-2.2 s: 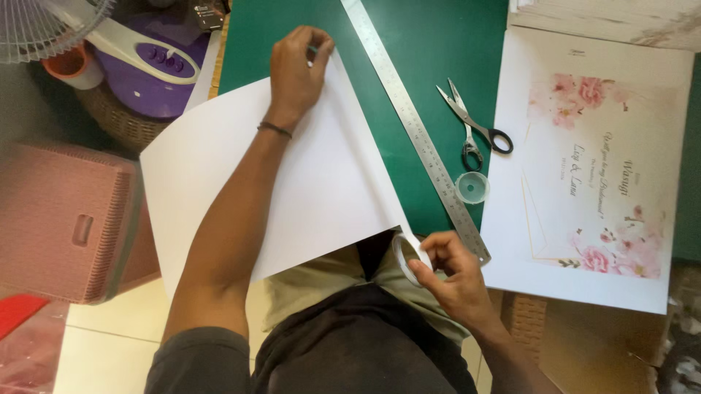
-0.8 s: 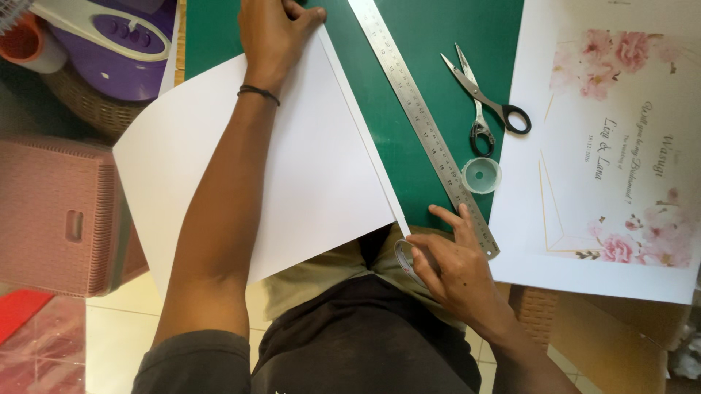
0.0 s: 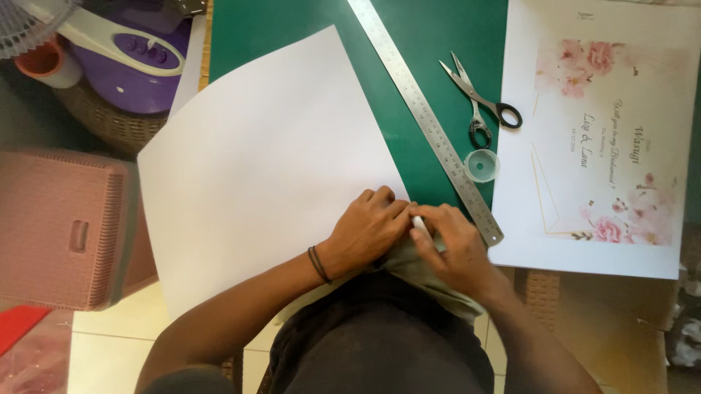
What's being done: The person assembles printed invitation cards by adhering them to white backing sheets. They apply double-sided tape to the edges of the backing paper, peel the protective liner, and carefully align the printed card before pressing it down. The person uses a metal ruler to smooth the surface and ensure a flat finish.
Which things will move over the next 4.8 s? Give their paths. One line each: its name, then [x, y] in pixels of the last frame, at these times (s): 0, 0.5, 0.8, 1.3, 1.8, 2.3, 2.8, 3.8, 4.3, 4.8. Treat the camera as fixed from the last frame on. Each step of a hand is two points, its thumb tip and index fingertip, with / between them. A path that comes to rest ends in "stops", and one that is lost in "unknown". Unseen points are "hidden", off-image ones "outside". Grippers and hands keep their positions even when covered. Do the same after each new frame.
white sheet with floral invitation print: [272, 170] [262, 177] [261, 175] [254, 174] [262, 176] [258, 163] stops
roll of double-sided tape: [422, 230] [415, 215] [425, 203] [418, 199] [410, 269] [443, 233] [407, 221] [415, 239] stops
black-handled scissors: [479, 102] [477, 103] [480, 105] [449, 193] [457, 77] stops
left hand: [404, 223]/[410, 205] [405, 199]/[410, 187] [408, 188]/[396, 203] [404, 181]/[392, 188] [399, 245]/[398, 234] [365, 198]/[369, 141] [394, 181]/[400, 182] [318, 20]/[311, 25] [320, 8]/[305, 28] [351, 114]/[363, 86]
right hand: [415, 230]/[414, 213] [488, 135]/[504, 97] [496, 135]/[489, 95] [489, 195]/[465, 177] [461, 105]/[478, 85] [433, 261]/[421, 249] [412, 251]/[409, 248] [422, 226]/[415, 218] [420, 226]/[414, 219] [411, 234]/[409, 217]

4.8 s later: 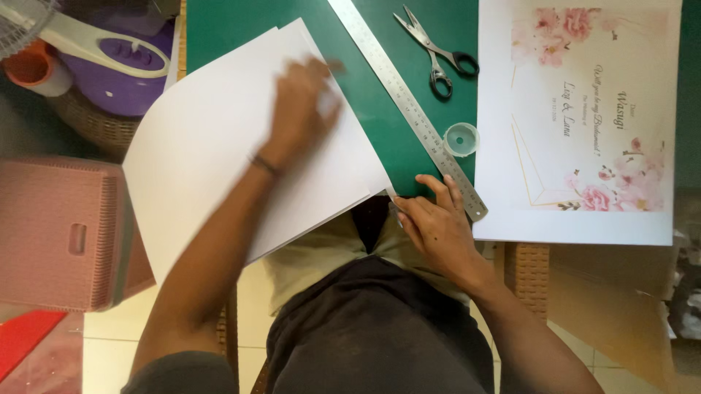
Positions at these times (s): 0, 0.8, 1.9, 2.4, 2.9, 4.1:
white sheet with floral invitation print: [353, 137] [353, 137] [353, 137] [353, 137] [344, 123] [333, 172]
roll of double-sided tape: [399, 213] [414, 196] [410, 218] [383, 131] [452, 24] [452, 24]
black-handled scissors: [435, 53] [444, 67] [442, 61] [450, 107] stops
left hand: [332, 101]/[340, 72] [396, 181]/[385, 189] [392, 198]/[393, 187] [364, 177]/[348, 141] [349, 220]/[347, 172] [107, 298]/[140, 260]
right hand: [397, 215]/[395, 199] [461, 91]/[469, 54] [469, 88]/[479, 54] [400, 158]/[407, 153] [379, 144]/[377, 121] [428, 134]/[429, 111]

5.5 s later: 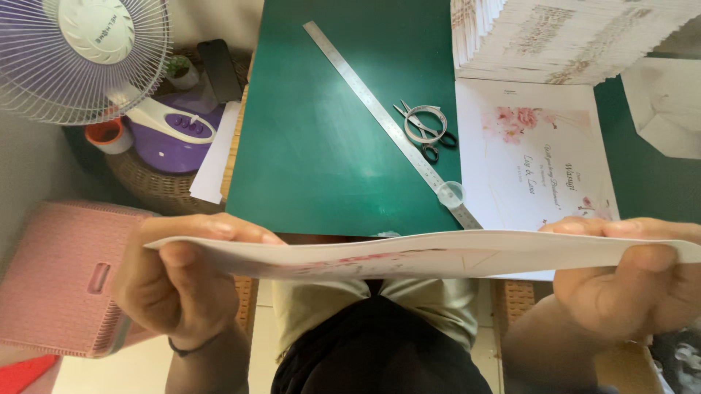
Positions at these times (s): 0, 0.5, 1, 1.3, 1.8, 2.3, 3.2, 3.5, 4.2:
white sheet with floral invitation print: [411, 256] [399, 264] [329, 251] [334, 232] [339, 228] [341, 234] [339, 228] stops
left hand: [171, 256]/[217, 226] [163, 272]/[198, 252] [246, 131]/[247, 136] [250, 130]/[252, 138] [292, 136]/[289, 134] [270, 165]/[257, 144] [283, 164]/[258, 147] [284, 165]/[258, 146] [278, 163]/[261, 148]
right hand: [574, 240]/[656, 248] [658, 281]/[613, 246] [358, 122]/[367, 127] [339, 115]/[340, 106] [311, 137]/[304, 131] [363, 137]/[367, 132] [260, 130]/[256, 120] [261, 134]/[260, 119] [264, 129]/[272, 130]

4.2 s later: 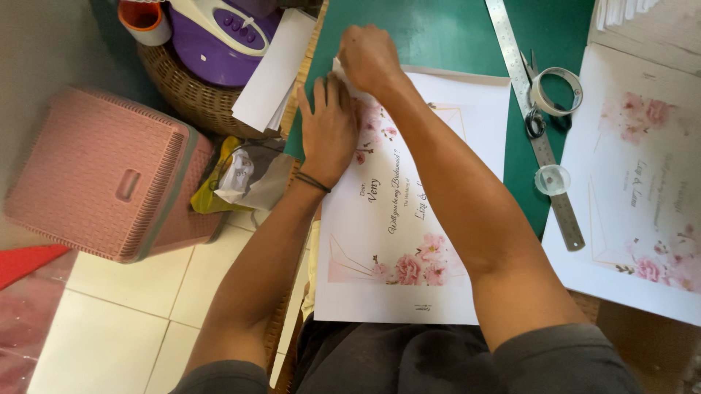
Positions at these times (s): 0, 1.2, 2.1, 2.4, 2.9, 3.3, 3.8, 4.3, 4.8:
white sheet with floral invitation print: hidden hidden hidden hidden hidden [401, 134] [409, 177] [405, 182] [398, 182]
white sheet with floral invitation print: [405, 197] [409, 197] [398, 197] [405, 199] [414, 198] [451, 71] hidden hidden hidden
left hand: [354, 102]/[339, 78] [360, 83]/[345, 75] [371, 101]/[342, 63] [375, 98]/[329, 63] [373, 98]/[325, 50] [311, 68]/[359, 68] [347, 82]/[351, 71] [342, 91]/[338, 74] [376, 67]/[372, 62]
right hand: [342, 52]/[351, 56] [697, 272]/outside [471, 90]/[487, 95] [411, 120]/[427, 64] [443, 87]/[447, 75] [470, 114]/[438, 79] [441, 266]/[435, 248] [404, 50]/[401, 49] [390, 69]/[387, 61]

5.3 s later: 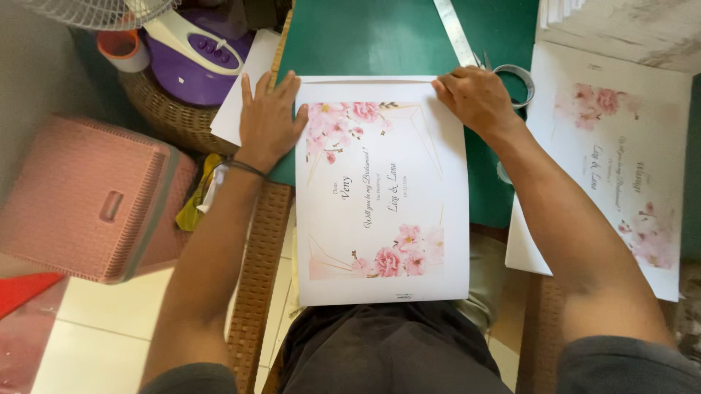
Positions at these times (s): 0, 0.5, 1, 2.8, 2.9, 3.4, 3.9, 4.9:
white sheet with floral invitation print: [382, 192] [382, 189] [379, 184] [375, 190] [377, 191] [380, 191] [373, 196] [358, 115]
metal ruler: [462, 49] [462, 49] [462, 49] [462, 49] [462, 49] [462, 49] [462, 49] [381, 100]
left hand: [303, 107]/[293, 79] [310, 118]/[297, 90] [325, 118]/[303, 88] [319, 99]/[305, 88] [322, 103]/[309, 94] [321, 109]/[313, 79] [352, 113]/[320, 79] [372, 43]/[358, 12]
right hand: [436, 82]/[444, 84] [314, 92]/[309, 84] [303, 63]/[305, 51] [676, 148]/[694, 136] [508, 103]/[523, 83] [385, 86]/[393, 92] [418, 227]/[423, 204] [394, 243]/[404, 194]

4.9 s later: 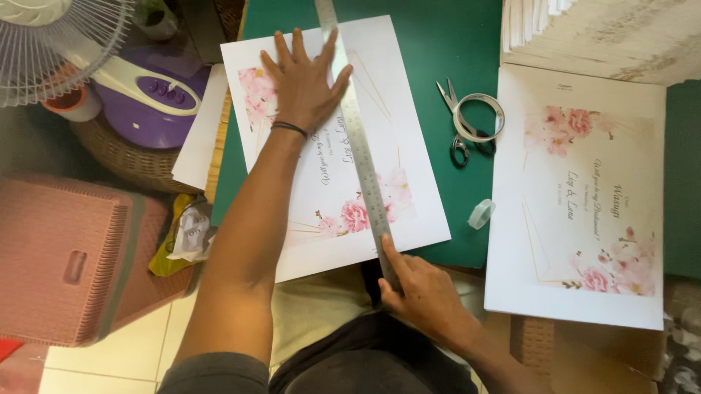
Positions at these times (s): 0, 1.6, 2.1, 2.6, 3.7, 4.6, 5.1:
white sheet with floral invitation print: [334, 148] [335, 150] [335, 150] [341, 153] [351, 145] [320, 147] [316, 146]
metal ruler: [356, 131] [367, 154] [365, 160] [364, 158] [375, 150] [363, 135] [364, 150]
small clear plastic cap: [481, 213] [481, 213] [481, 213] [481, 213] [481, 213] [481, 213] [414, 227]
right hand: [381, 285]/[387, 233] [375, 267]/[389, 221] [390, 256]/[399, 223] [513, 205]/[440, 195] [403, 306]/[408, 267] [387, 271]/[394, 227] [427, 239]/[409, 223]

